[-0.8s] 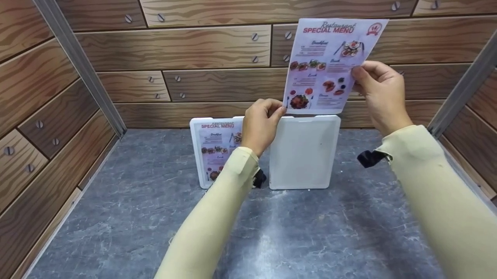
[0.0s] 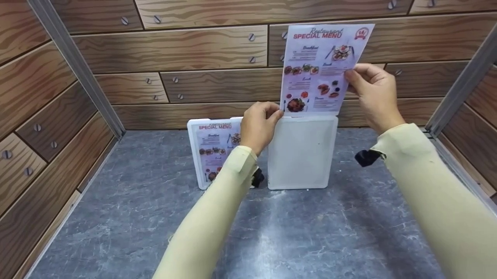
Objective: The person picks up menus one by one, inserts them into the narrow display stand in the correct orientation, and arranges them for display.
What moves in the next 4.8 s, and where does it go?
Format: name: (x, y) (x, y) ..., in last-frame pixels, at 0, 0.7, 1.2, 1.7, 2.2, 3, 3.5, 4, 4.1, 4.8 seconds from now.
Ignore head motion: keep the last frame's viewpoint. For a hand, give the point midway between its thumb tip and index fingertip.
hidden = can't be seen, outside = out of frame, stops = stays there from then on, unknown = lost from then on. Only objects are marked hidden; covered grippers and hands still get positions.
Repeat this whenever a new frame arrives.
printed restaurant menu sheet: (320, 73) (317, 73) (317, 73) (318, 77) (316, 79) (314, 83) (308, 91) (311, 109) (312, 109) (306, 116)
left hand: (289, 116) (286, 115) (284, 115) (285, 118) (285, 116) (286, 104) (285, 107) (284, 108) (284, 106) (284, 111)
right hand: (348, 76) (345, 78) (344, 80) (346, 88) (344, 83) (341, 87) (336, 95) (338, 101) (339, 100) (337, 104)

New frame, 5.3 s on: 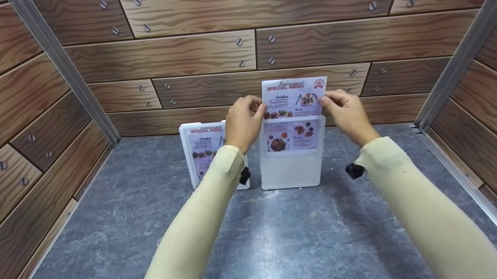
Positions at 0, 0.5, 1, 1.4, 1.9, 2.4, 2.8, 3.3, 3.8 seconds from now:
printed restaurant menu sheet: (293, 119) (291, 126) (291, 131) (291, 139) (293, 143) (290, 148) (291, 149) (291, 153) (292, 153)
left hand: (271, 111) (269, 117) (270, 113) (270, 121) (273, 118) (272, 122) (272, 120) (274, 120) (278, 128)
right hand: (323, 103) (324, 111) (325, 109) (324, 115) (325, 111) (324, 117) (324, 115) (325, 117) (325, 123)

